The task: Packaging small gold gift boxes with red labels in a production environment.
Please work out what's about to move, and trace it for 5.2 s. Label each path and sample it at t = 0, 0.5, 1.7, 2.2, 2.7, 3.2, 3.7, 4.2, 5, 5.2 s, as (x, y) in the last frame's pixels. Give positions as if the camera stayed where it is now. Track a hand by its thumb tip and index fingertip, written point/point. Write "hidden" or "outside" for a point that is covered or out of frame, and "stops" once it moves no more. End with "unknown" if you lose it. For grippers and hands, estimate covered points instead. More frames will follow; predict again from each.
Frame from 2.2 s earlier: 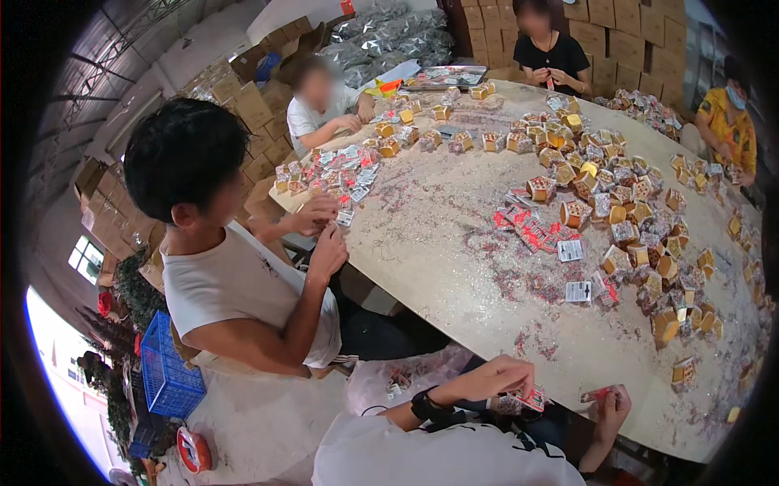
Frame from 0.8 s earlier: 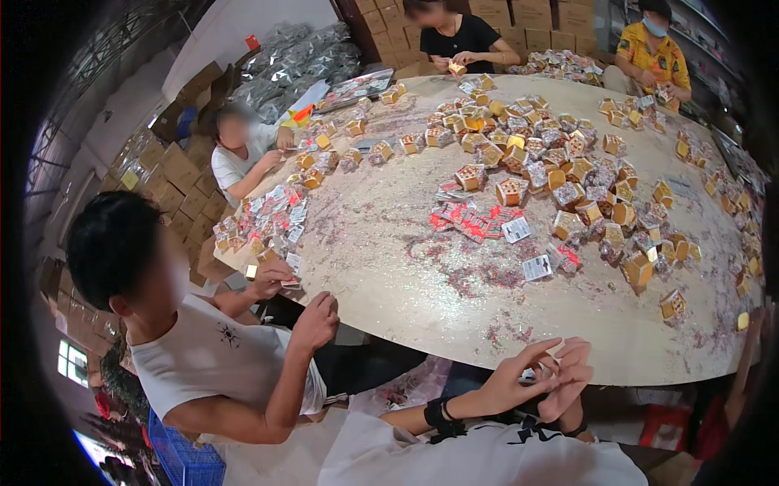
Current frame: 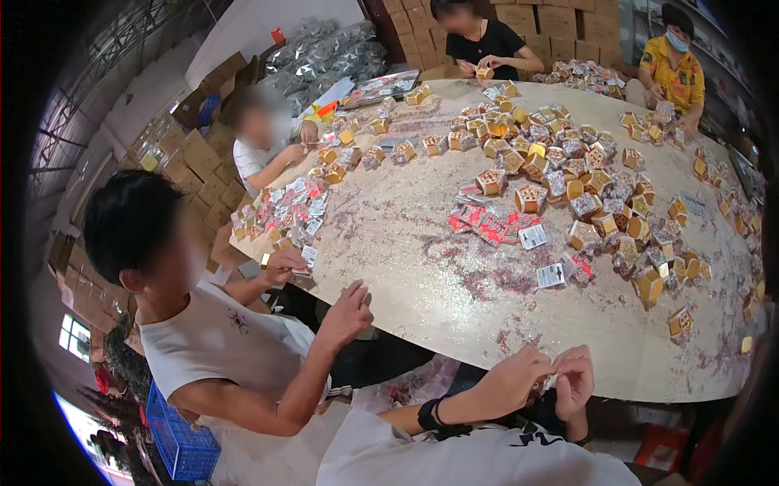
gold house ornament with red tag: (540, 386) hidden hidden (531, 392) (527, 397) (527, 398) (532, 396) stops
left hand: (540, 381)/(551, 370) (534, 410)/(542, 406) (543, 378)/(546, 370) (546, 372)/(549, 366) (547, 380)/(549, 375) (544, 368)/(542, 371) (545, 363)/(545, 367) (545, 367)/(543, 371) (545, 363)/(549, 361) (546, 363)/(551, 362)
right hand: (558, 379)/(562, 370) (545, 394)/(542, 384) (547, 384)/(544, 382) (552, 374)/(550, 374) (551, 380)/(550, 378) (559, 370)/(561, 360) (635, 333)/(599, 298) (623, 357)/(578, 316) (612, 363)/(577, 318) (607, 367)/(578, 321)

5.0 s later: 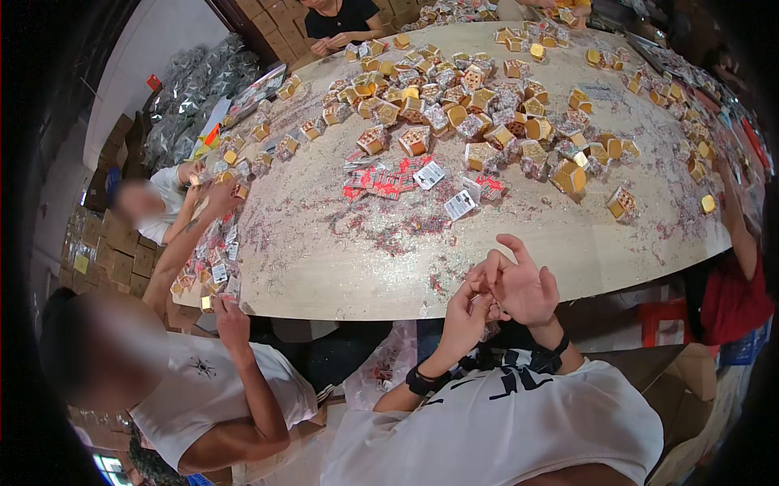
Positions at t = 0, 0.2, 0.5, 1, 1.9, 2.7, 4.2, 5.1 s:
left hand: (488, 291)/(492, 287) (489, 290)/(494, 287) (487, 291)/(491, 288) (478, 295)/(477, 296) (484, 330)/(494, 305) (481, 274)/(478, 260) (495, 283)/(492, 288) (488, 289)/(480, 291)
right hand: (551, 267)/(494, 235) (548, 273)/(497, 237) (544, 274)/(497, 242) (492, 311)/(492, 292) (494, 320)/(487, 323) (491, 272)/(492, 279) (502, 286)/(502, 284) (490, 292)/(491, 286)

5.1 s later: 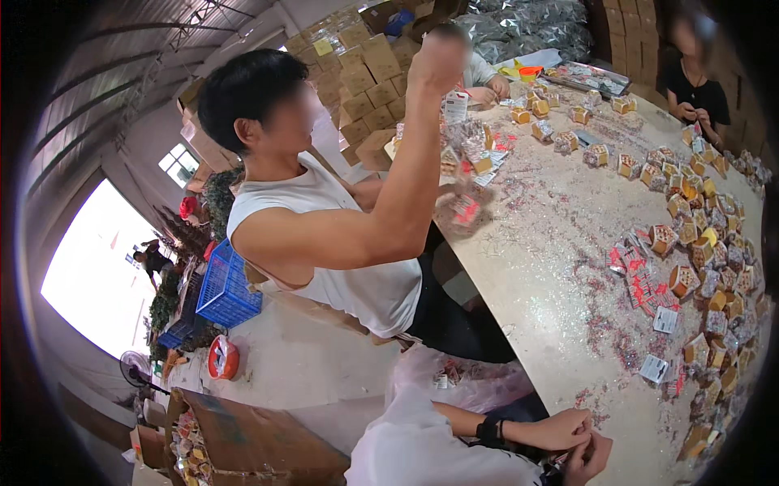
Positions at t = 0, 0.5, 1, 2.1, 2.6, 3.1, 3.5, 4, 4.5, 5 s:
left hand: (588, 435)/(583, 429) (585, 433)/(579, 429) (591, 433)/(588, 428) (588, 438)/(585, 428) (587, 437)/(587, 428) (592, 439)/(591, 430) (589, 440)/(592, 430) (587, 436)/(586, 429) (587, 443)/(582, 440) (624, 382)/(621, 374)
right hand: (585, 437)/(590, 435) (579, 438)/(587, 433) (592, 438)/(596, 436) (588, 440)/(594, 435) (591, 440)/(595, 436) (598, 442)/(598, 440) (594, 441)/(594, 442) (589, 442)/(595, 437) (585, 448)/(590, 447) (592, 453)/(598, 451)

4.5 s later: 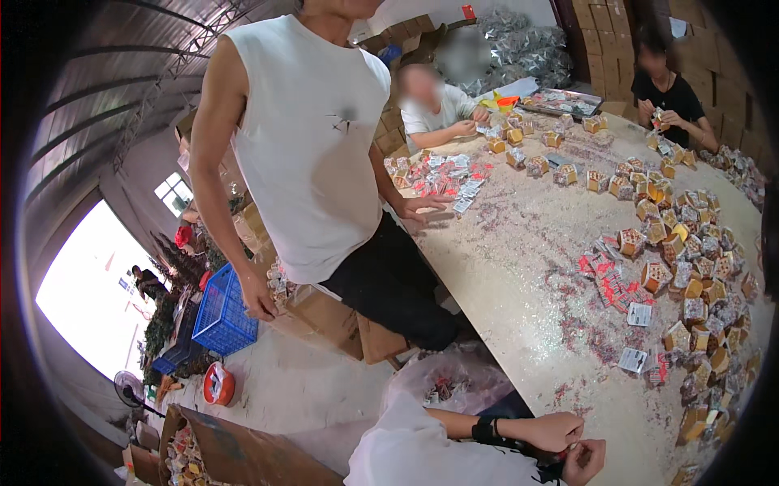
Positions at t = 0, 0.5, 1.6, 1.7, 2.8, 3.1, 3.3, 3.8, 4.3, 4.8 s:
gold house ornament with glitter roof: (655, 277) (655, 277) (647, 315) (640, 329) (581, 402) (582, 404) (584, 403) (587, 412) (574, 418) (544, 456)
red and white label tag: hidden hidden hidden hidden hidden hidden hidden (589, 442) (588, 449) (571, 468)
left hand: (575, 439)/(570, 437) (602, 376)/(598, 370) (634, 339)/(650, 292) (624, 352)/(642, 306) (564, 416)/(578, 398) (563, 416)/(578, 400) (563, 417)/(581, 402) (566, 423)/(584, 406) (562, 429)/(577, 403) (526, 452)/(551, 435)
right hand: (575, 445)/(579, 443) (583, 449)/(588, 447) (594, 441)/(594, 441) (594, 441)/(595, 440) (581, 420)/(592, 414) (583, 422)/(594, 415) (584, 426)/(597, 416) (595, 432)/(605, 421) (597, 437)/(604, 430) (562, 481)/(580, 438)

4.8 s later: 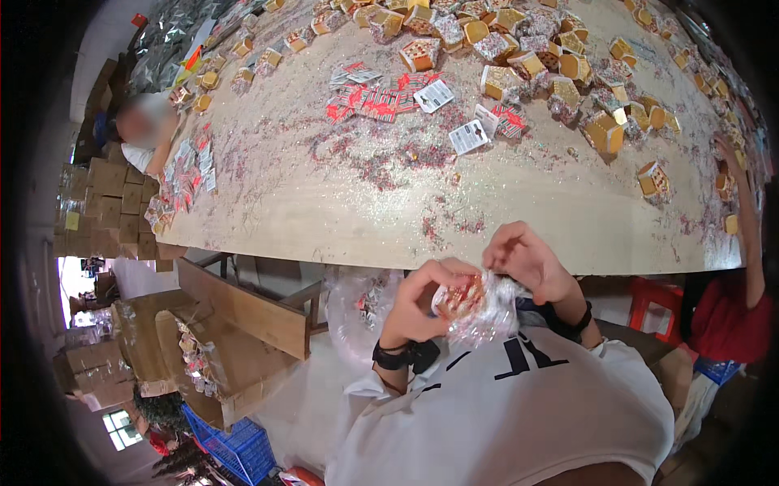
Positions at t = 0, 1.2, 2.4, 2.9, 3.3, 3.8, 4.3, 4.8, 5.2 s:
gold house ornament with glitter roof: (477, 306) (499, 338) (390, 403) (399, 357) (476, 336) (264, 422) (395, 377) (391, 356) (391, 324)
gold house ornament with red tag: hidden (537, 347) (412, 406) (447, 361) (510, 361) (280, 439) hidden hidden hidden
red and white label tag: (517, 289) (523, 310) (365, 421) (425, 384) (456, 371) hidden hidden hidden hidden
left hand: (455, 320)/(458, 285) (513, 345)/(518, 293) outside outside (351, 457)/(354, 459) (227, 461)/(220, 471) (374, 323)/(353, 312) (489, 325)/(492, 301) (502, 280)/(506, 266)
right hand: (524, 309)/(493, 255) (560, 265)/(533, 277) (467, 259)/(460, 221) (559, 268)/(569, 239) (570, 275)/(571, 263) (552, 242)/(551, 236) (509, 271)/(504, 268) (524, 298)/(512, 312) (526, 281)/(515, 274)

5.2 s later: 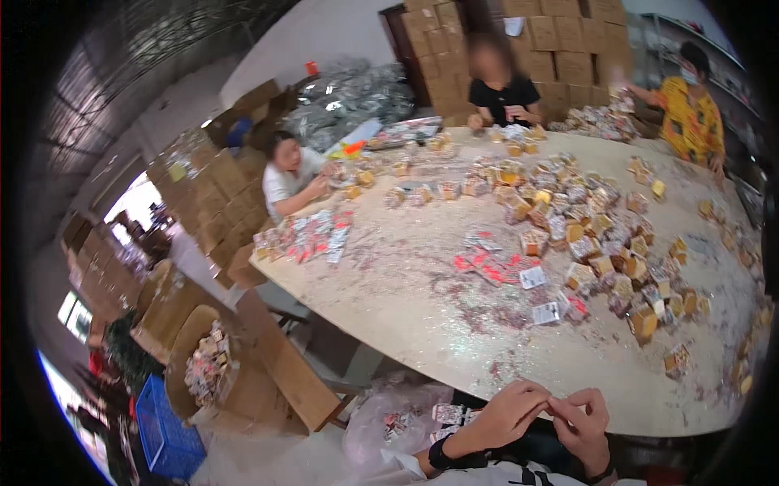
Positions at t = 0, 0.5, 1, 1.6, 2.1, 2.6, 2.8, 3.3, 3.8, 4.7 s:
gold house ornament with glitter roof: (448, 417) (443, 411) (439, 406) (437, 416) (453, 419) hidden hidden hidden (520, 431) (482, 414)
gold house ornament with red tag: hidden hidden hidden (479, 446) hidden hidden hidden hidden (510, 451) (511, 432)
left hand: (542, 409)/(548, 400) (534, 417)/(538, 413) (517, 415)/(520, 399) (492, 409)/(493, 397) (508, 431)/(535, 405) (536, 442)/(553, 433) (547, 432)/(559, 426) (534, 422)/(542, 417) (600, 298)/(687, 354) (330, 188)/(251, 182)
right hand: (558, 415)/(554, 402) (545, 410)/(546, 401) (523, 406)/(520, 392) (508, 399)/(509, 403) (529, 413)/(527, 423) (555, 438)/(555, 440) (555, 436)/(560, 426) (543, 432)/(542, 429) (568, 418)/(566, 419) (591, 393)/(589, 395)

